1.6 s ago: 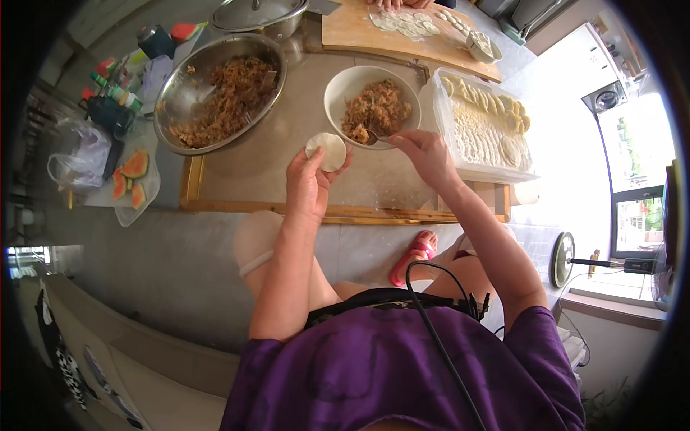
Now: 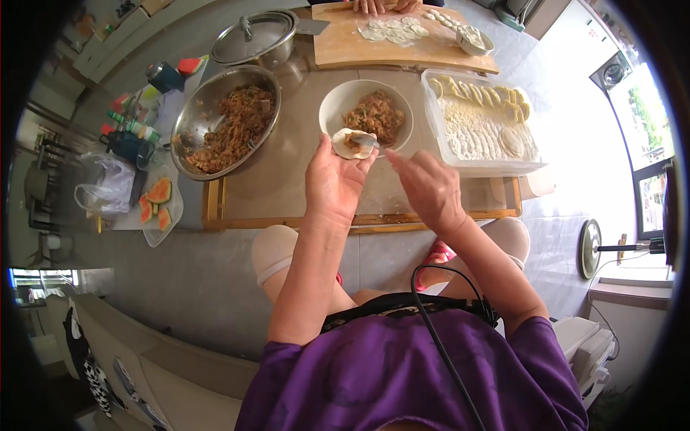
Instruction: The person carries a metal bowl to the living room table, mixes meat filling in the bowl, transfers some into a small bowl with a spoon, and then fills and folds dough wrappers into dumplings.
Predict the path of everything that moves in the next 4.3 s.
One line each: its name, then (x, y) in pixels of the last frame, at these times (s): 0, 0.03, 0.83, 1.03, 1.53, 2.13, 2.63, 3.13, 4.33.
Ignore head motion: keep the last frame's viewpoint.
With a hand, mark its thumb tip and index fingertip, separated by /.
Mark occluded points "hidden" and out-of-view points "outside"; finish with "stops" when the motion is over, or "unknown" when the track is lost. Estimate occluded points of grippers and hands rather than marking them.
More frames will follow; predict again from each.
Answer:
metal spoon: (371, 144) (373, 140) (379, 151) (379, 147) (388, 137) (395, 139) stops
round dough wrapper: (351, 143) (350, 143) (352, 152) (358, 154) (343, 150) (361, 162) (408, 210) (417, 232) (426, 235)
left hand: (322, 133)/(350, 124) (320, 135)/(348, 125) (329, 138)/(354, 131) (335, 138)/(361, 132) (327, 142)/(341, 134) (363, 172)/(359, 148) (401, 220)/(405, 196) (410, 242)/(416, 216) (419, 239)/(424, 217)
right hand: (402, 169)/(392, 152) (405, 167)/(396, 149) (413, 143)/(408, 142) (414, 140)/(409, 146) (415, 131)/(414, 134) (402, 172)/(399, 142) (423, 221)/(415, 196) (444, 237)/(438, 220) (450, 237)/(452, 207)

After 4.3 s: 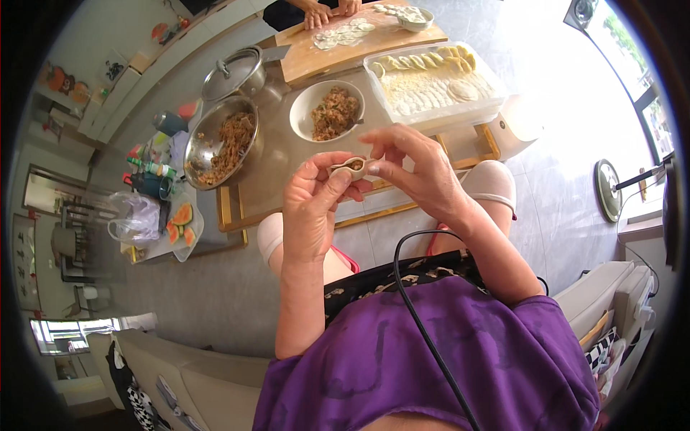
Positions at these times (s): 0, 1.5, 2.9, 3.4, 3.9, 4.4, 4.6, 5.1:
round dough wrapper: (353, 168) (355, 169) (360, 166) (365, 169) (368, 178) (362, 192) (362, 193) (358, 181)
left hand: (346, 172)/(349, 156) (359, 174)/(353, 151) (372, 176)/(373, 164) (369, 178)/(370, 164) (350, 171)/(364, 163) (345, 175)/(358, 174) (345, 179)/(356, 175) (344, 178)/(349, 156)
right hand: (373, 165)/(369, 142) (373, 164)/(377, 158) (371, 160)/(368, 156) (370, 157)/(368, 153) (367, 146)/(369, 150) (365, 160)/(384, 168) (364, 163)/(378, 171) (358, 158)/(362, 169)

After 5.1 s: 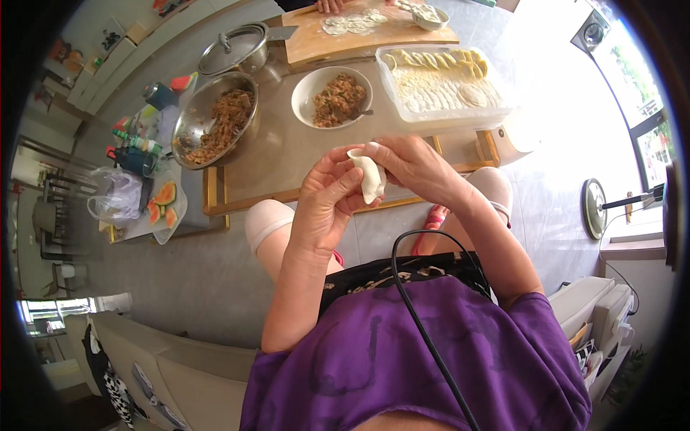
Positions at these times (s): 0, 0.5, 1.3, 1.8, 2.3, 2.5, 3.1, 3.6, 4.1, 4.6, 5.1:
round dough wrapper: (369, 176) (360, 166) (357, 161) (360, 161) (362, 162) (357, 161) (379, 160) hidden hidden hidden hidden
left hand: (356, 171)/(361, 148) (360, 163)/(358, 143) (363, 161)/(359, 135) (366, 161)/(360, 131) (361, 158)/(358, 127) (358, 155)/(356, 126) (381, 165)/(394, 144) (359, 166)/(371, 164) (343, 175)/(352, 173) (343, 175)/(353, 172) (340, 181)/(349, 178)
right hand: (372, 151)/(372, 163) (368, 150)/(366, 162) (361, 149)/(357, 173) (359, 155)/(356, 176) (359, 151)/(354, 167) (360, 151)/(355, 167) (392, 162)/(372, 149) (460, 76)/(456, 68) (466, 73)/(468, 68) (472, 96)/(476, 88) (477, 92)/(479, 86)

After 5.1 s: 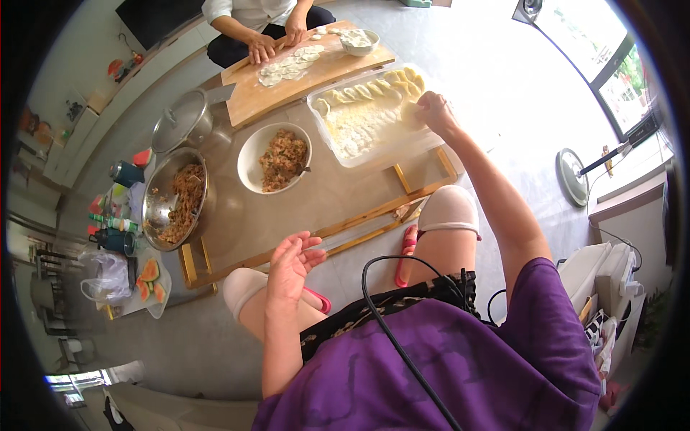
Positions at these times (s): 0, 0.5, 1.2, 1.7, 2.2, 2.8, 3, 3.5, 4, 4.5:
metal spoon: (305, 169) (305, 169) (305, 169) (305, 169) (305, 169) (302, 168) (301, 160) (281, 178) (274, 182) (263, 190)
round dough wrapper: (415, 114) (414, 112) (412, 105) (415, 107) (338, 195) (281, 222) (271, 220) (263, 208) (258, 203) (259, 202)
right hand: (419, 110)/(420, 102) (425, 101)/(426, 99) (421, 95)/(423, 91) (421, 95)/(425, 96) (331, 176)/(332, 171) (310, 168)/(312, 159) (317, 156)/(321, 158) (288, 176)/(290, 173) (291, 178)/(291, 178) (284, 191)/(282, 187)

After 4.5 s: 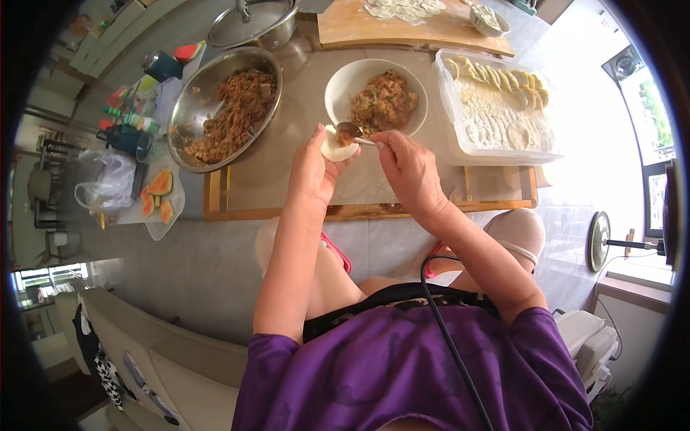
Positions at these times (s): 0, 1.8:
metal spoon: (356, 135) (372, 123)
left hand: (322, 124)/(340, 125) (318, 141)/(338, 139)
right hand: (385, 147)/(382, 141) (402, 133)/(397, 126)

